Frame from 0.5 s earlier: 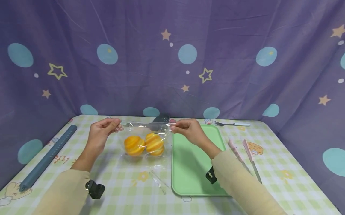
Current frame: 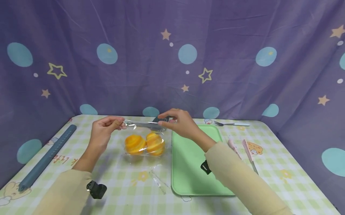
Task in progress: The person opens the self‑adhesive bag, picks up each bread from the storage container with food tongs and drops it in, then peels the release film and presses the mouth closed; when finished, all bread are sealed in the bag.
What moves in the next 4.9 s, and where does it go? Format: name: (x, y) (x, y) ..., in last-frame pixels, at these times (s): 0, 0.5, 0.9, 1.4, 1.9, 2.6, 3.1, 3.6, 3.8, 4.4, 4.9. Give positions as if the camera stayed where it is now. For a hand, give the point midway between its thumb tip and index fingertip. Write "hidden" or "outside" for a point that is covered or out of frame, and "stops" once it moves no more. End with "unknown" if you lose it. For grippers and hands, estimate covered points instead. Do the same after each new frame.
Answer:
clear plastic bag with two bread rolls: (146, 144) (147, 145) (149, 146) (146, 146) (148, 146) (147, 145) (146, 145) (146, 145) (146, 145) (145, 144) (141, 137)
left hand: (120, 119) (127, 119) (131, 122) (128, 120) (132, 119) (129, 118) (126, 119) (126, 118) (123, 118) (119, 121) (113, 115)
right hand: (154, 122) (130, 128) (135, 131) (141, 134) (144, 133) (157, 135) (171, 141) (173, 139) (171, 137) (168, 134) (164, 124)

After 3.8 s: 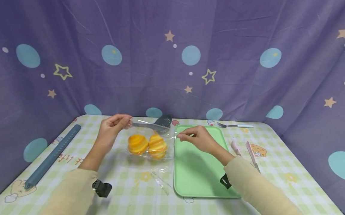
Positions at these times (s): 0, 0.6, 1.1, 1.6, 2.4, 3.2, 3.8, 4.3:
clear plastic bag with two bread rolls: (149, 145) (148, 145) (145, 137) (128, 149) (122, 161) (126, 161) stops
left hand: (127, 118) (123, 121) (117, 115) (101, 118) (103, 128) (106, 132) (111, 151) (109, 157)
right hand: (174, 138) (171, 135) (167, 125) (154, 132) (147, 135) (143, 145) (139, 161) (138, 166)

